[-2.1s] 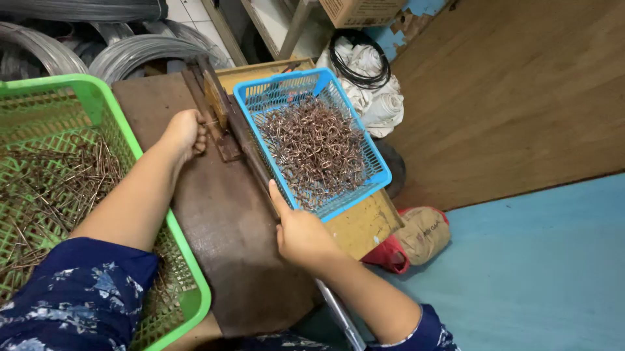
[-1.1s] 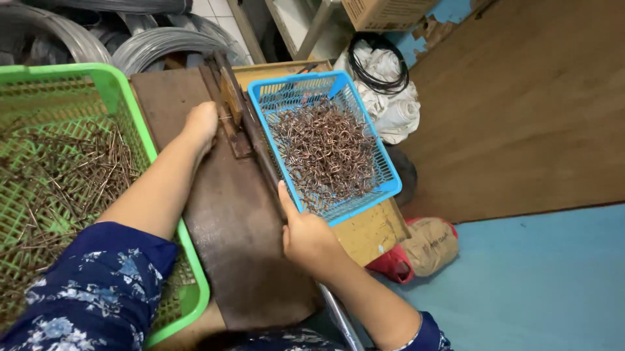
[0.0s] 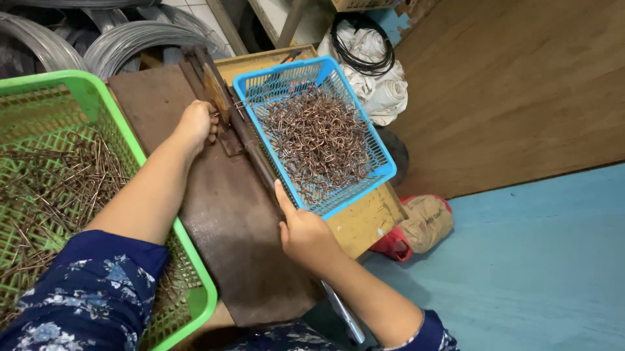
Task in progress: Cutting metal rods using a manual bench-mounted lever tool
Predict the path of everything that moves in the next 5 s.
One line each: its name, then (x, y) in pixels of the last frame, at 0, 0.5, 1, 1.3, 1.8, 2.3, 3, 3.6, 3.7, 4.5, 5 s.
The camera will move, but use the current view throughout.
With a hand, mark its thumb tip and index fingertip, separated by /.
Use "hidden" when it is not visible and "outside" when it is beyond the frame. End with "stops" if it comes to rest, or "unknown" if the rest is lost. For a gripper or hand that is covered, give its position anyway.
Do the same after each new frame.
left hand: (216, 109)/(217, 112) (214, 107)/(214, 109) (215, 108)/(218, 112) (217, 108)/(220, 113) (224, 99)/(190, 95) (310, 167)/(309, 141) (309, 168)/(313, 143) (309, 172)/(314, 145) (309, 173)/(314, 146) (208, 115)/(201, 108) (204, 115)/(203, 115)
right hand: (283, 226)/(277, 184) (281, 223)/(273, 182) (281, 223)/(274, 182) (280, 224)/(272, 183) (280, 222)/(273, 182) (276, 228)/(281, 195) (284, 225)/(285, 195) (286, 223)/(286, 197) (284, 225)/(287, 199) (279, 223)/(279, 188) (282, 230)/(278, 183)

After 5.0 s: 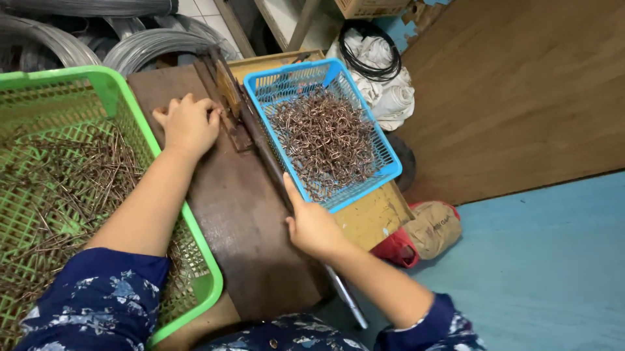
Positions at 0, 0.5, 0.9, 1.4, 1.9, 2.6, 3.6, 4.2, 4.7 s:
long steel cutter lever: (284, 189) (306, 153) (286, 191) (282, 192) (282, 198) (286, 189) (282, 198) stops
bent copper-coloured wire rod: (228, 111) (240, 135) (196, 157) hidden hidden hidden hidden hidden hidden
left hand: (216, 113)/(215, 112) (225, 135)/(225, 131) (184, 148)/(180, 149) (213, 109)/(170, 52) (204, 170)/(196, 129) (136, 188)/(98, 170) (138, 193)/(105, 176) (134, 194)/(107, 179) (141, 190)/(142, 187)
right hand: (289, 222)/(286, 176) (310, 174)/(302, 127) (290, 221)/(290, 177) (289, 222)/(286, 180) (284, 220)/(286, 178) (287, 214)/(288, 171) (282, 219)/(279, 178) stops

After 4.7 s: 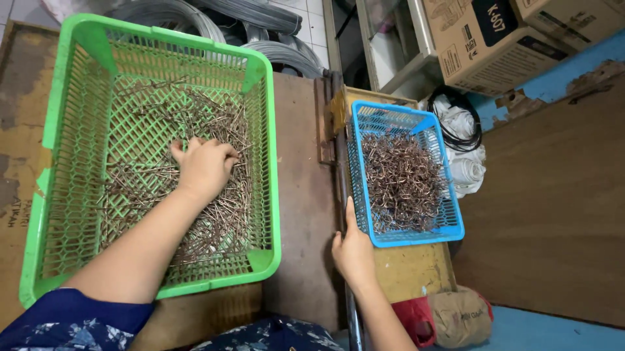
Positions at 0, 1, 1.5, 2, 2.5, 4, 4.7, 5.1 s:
long steel cutter lever: (344, 211) (344, 210) (342, 210) (344, 210) (372, 202) (350, 214) (351, 215) (345, 217)
bent copper-coloured wire rod: hidden (239, 142) (248, 148) (292, 157) (313, 134) (335, 131) (342, 136) (342, 136)
left hand: (232, 159)/(234, 157) (238, 152)/(240, 135) (240, 157)/(246, 146) (269, 160)/(272, 154) (296, 136)/(295, 135) (320, 132)/(320, 129) (384, 197)/(388, 171) (379, 202)/(386, 178)
right hand: (338, 237)/(351, 199) (338, 233)/(351, 195) (337, 232)/(351, 195) (338, 233)/(352, 197) (366, 231)/(375, 189) (348, 238)/(357, 200) (341, 239)/(356, 210) (342, 244)/(355, 215)

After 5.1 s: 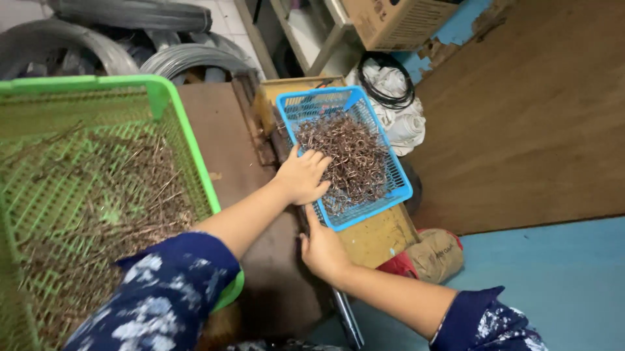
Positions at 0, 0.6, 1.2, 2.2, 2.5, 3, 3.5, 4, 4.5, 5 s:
long steel cutter lever: (300, 209) (299, 205) (300, 204) (312, 190) (328, 178) (300, 205) (299, 205) (302, 203) stops
bent copper-coloured wire rod: (268, 136) (268, 136) (268, 136) (264, 139) (270, 167) (280, 157) hidden hidden hidden hidden
left hand: (329, 184)/(329, 159) (326, 185)/(332, 161) (329, 186)/(333, 161) (254, 141)/(253, 142) (259, 165)/(256, 166) (251, 148)/(250, 141) (230, 130)/(202, 73) (193, 181)/(162, 147) (196, 196)/(162, 166) (185, 197)/(167, 176)
right hand: (302, 236)/(308, 205) (303, 233)/(308, 206) (304, 235)/(307, 206) (316, 227)/(315, 179) (326, 204)/(322, 155) (303, 235)/(303, 193) (303, 232)/(304, 190) (299, 229)/(304, 187) (303, 228)/(307, 187) (303, 226)/(307, 186)

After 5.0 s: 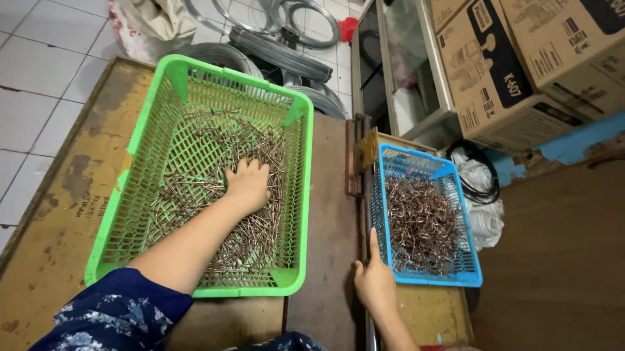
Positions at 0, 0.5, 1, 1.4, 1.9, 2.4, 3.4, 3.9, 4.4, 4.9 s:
long steel cutter lever: (368, 242) (368, 241) (368, 242) (368, 243) (366, 243) (367, 245) (396, 234) (394, 230) (379, 236) (377, 238)
bent copper-coloured wire rod: hidden hidden hidden hidden hidden hidden (340, 167) (350, 165) (358, 166) (357, 167)
left hand: (271, 194)/(266, 172) (267, 190)/(262, 172) (280, 168)/(278, 158) (278, 177)/(275, 153) (286, 174)/(287, 165) (230, 189)/(234, 193) (324, 162)/(322, 164) (342, 169)/(341, 168) (347, 173)/(348, 154) (347, 169)/(348, 152)
right hand: (358, 264)/(376, 228) (358, 264)/(374, 228) (359, 264)/(375, 228) (358, 264)/(375, 228) (356, 265)/(373, 229) (355, 265)/(374, 230) (386, 258)/(397, 219) (385, 261)/(396, 222) (370, 266)/(383, 227) (371, 267)/(383, 228)

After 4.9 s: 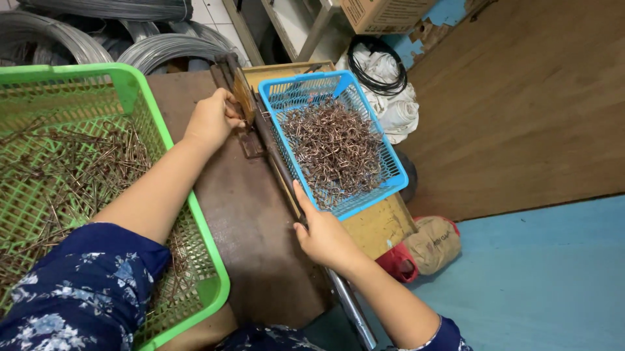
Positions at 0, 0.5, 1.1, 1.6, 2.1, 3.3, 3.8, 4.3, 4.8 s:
left hand: (242, 125)/(234, 105) (241, 126)/(234, 104) (329, 175)/(326, 158) (325, 180)/(325, 158) (322, 181)/(325, 159) (306, 159)/(306, 141) (231, 121)/(235, 119) (235, 121)/(237, 122) (237, 127)/(238, 129)
right hand: (298, 229)/(296, 182) (294, 229)/(292, 183) (292, 227)/(296, 200) (293, 230)/(300, 205) (294, 228)/(300, 205) (290, 231)/(299, 198) (290, 231)/(294, 188) (292, 230)/(293, 189) (293, 231)/(297, 183)

